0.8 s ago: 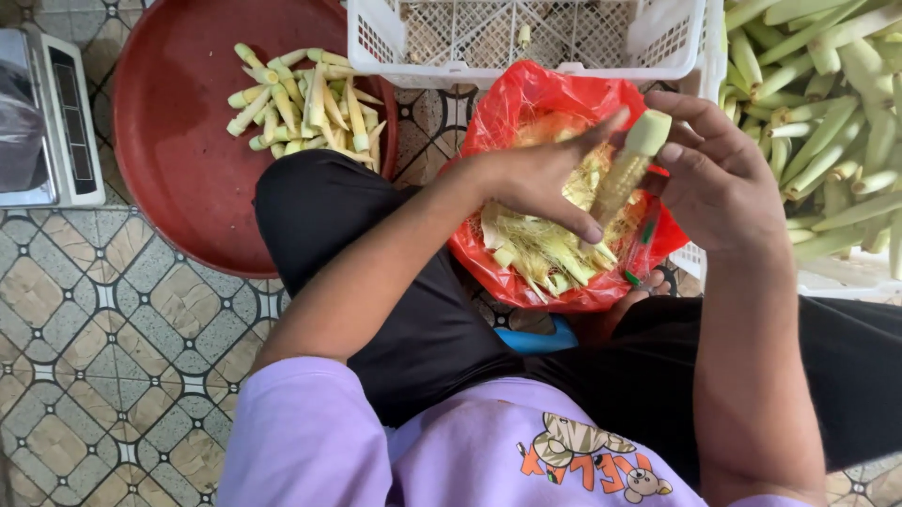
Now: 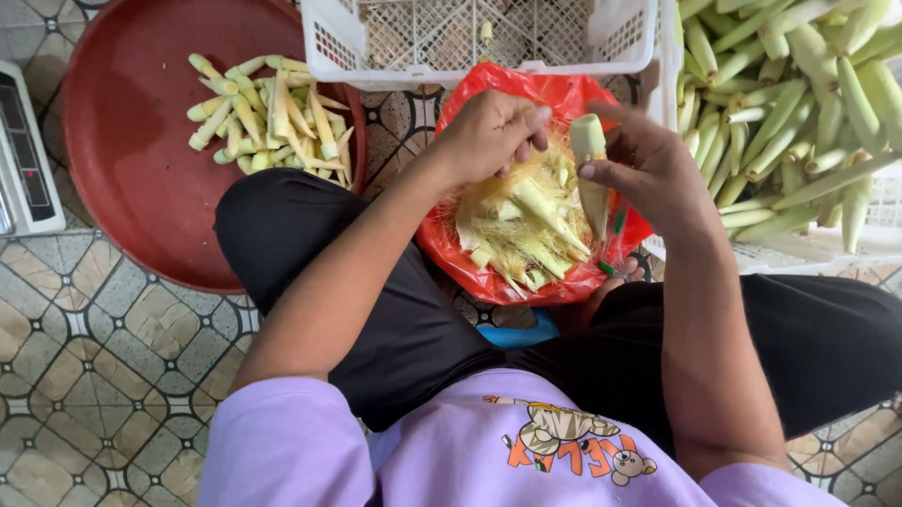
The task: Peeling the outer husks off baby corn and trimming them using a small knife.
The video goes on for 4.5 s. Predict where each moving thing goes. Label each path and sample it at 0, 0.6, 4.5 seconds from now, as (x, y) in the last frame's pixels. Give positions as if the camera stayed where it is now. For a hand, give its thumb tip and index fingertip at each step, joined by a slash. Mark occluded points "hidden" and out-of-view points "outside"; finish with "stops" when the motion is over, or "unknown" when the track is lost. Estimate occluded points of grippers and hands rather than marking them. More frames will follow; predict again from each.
peeled baby corn cob: (592, 176) (594, 114) (554, 36)
left hand: (543, 111)/(542, 145) (569, 197)/(555, 200) (5, 466)/(16, 441)
right hand: (579, 178)/(592, 113) (623, 97)/(626, 81) (570, 7)/(574, 9)

